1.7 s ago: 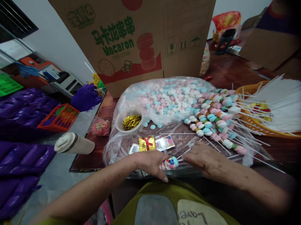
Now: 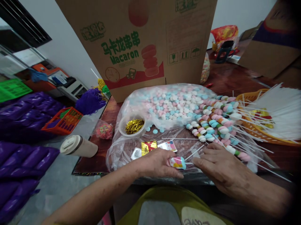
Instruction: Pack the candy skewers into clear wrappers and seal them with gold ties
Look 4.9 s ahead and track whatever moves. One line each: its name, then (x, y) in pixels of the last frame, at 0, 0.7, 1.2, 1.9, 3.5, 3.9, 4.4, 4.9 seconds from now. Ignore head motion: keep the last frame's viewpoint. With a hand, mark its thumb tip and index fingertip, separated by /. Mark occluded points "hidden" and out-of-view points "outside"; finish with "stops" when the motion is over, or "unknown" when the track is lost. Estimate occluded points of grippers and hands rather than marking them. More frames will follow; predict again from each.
candy skewer with blue ends: (173, 162) (169, 164) (167, 167) (170, 165) (151, 182) (121, 164) (123, 161) (150, 164)
clear printed wrapper: (173, 162) (168, 164) (166, 169) (169, 166) (149, 183) (121, 165) (123, 164) (149, 168)
left hand: (183, 181)/(176, 170) (174, 164)/(174, 166) (183, 178)/(180, 172) (180, 151)/(178, 152) (168, 176)/(163, 182) (128, 159)/(131, 162) (122, 147)/(126, 149) (154, 152)/(154, 157)
right hand: (205, 166)/(195, 169) (200, 155)/(195, 159) (188, 147)/(188, 148) (184, 137)/(177, 130) (170, 171)/(165, 171) (131, 133)/(136, 137) (134, 124)/(136, 127) (153, 148)/(156, 150)

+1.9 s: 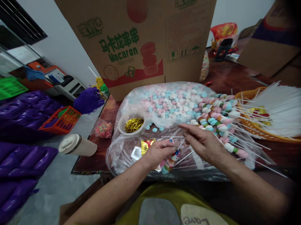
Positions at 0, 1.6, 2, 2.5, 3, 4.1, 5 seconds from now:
candy skewer with blue ends: (170, 162) (151, 180) (121, 162) (123, 160) (150, 162) (153, 171) (151, 171)
clear printed wrapper: (169, 164) (149, 181) (121, 163) (123, 162) (149, 166) (152, 176) (151, 176)
gold twist tie: hidden hidden hidden hidden (152, 145) (157, 153) (157, 151)
left hand: (180, 149)/(178, 150) (168, 174)/(163, 179) (128, 157)/(131, 160) (121, 146)/(125, 147) (154, 149)/(154, 155) (157, 156)/(154, 156) (156, 151)/(156, 154)
right hand: (184, 135)/(177, 128) (170, 168)/(165, 169) (131, 132)/(135, 135) (133, 123)/(136, 125) (153, 146)/(156, 148) (157, 155)/(153, 156) (160, 154)/(163, 161)

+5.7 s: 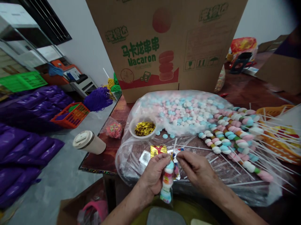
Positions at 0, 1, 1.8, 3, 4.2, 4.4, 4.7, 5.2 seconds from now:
candy skewer with blue ends: (168, 178) (167, 178) (169, 180) (171, 154) hidden hidden hidden hidden
clear printed wrapper: (167, 183) (166, 182) (168, 185) (171, 152) hidden hidden hidden hidden
clear printed wrapper: hidden hidden hidden hidden (178, 155) (179, 153) (182, 152) (185, 150)
left hand: (173, 157)/(172, 159) (173, 160)/(173, 165) (178, 159)/(171, 164) (177, 156)/(183, 165) (174, 155)/(173, 154) (178, 153)/(176, 153) (178, 152)/(178, 150) (182, 151)/(182, 147)
right hand: (180, 158)/(176, 161) (171, 163)/(174, 170) (175, 169)/(178, 176) (171, 161)/(176, 172) unknown

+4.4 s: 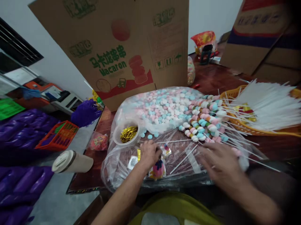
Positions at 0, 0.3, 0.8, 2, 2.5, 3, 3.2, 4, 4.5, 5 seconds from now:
clear printed wrapper: (163, 151) (163, 149) (166, 147) (169, 150) (162, 145) (169, 157) (168, 165) (166, 176) (165, 175) (156, 167)
pink, white and orange candy skewer: hidden hidden hidden hidden (212, 113) (186, 155) (183, 161) (175, 176) (172, 173) (167, 165)
left hand: (161, 151)/(159, 152) (161, 150)/(162, 148) (164, 148)/(165, 145) (170, 150)/(167, 154) (153, 149)/(159, 148) (163, 158)/(166, 152) (179, 182)/(176, 155) (176, 207)/(186, 164) (181, 199)/(185, 156) (152, 184)/(153, 176)

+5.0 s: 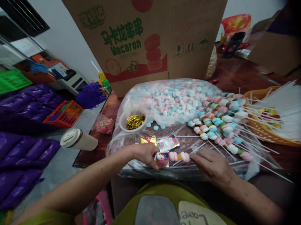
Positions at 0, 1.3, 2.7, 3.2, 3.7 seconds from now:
clear printed wrapper: (161, 157) hidden (131, 173) (121, 146) (119, 154)
pink, white and orange candy skewer: (173, 157) (166, 152) (132, 172) (120, 147) (120, 152)
right hand: (199, 160)/(190, 158) (184, 149)/(180, 151) (144, 156)/(136, 153) (124, 131)/(131, 133) (133, 124)/(137, 124)

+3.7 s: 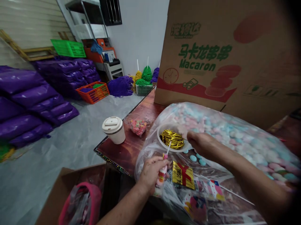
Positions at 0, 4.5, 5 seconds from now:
clear printed wrapper: (161, 174) (260, 210) hidden
pink, white and orange candy skewer: (162, 171) (257, 212) hidden
left hand: (170, 161)/(169, 165) (264, 224)/outside outside
right hand: (190, 147)/(193, 150) (243, 222)/(227, 222) unknown

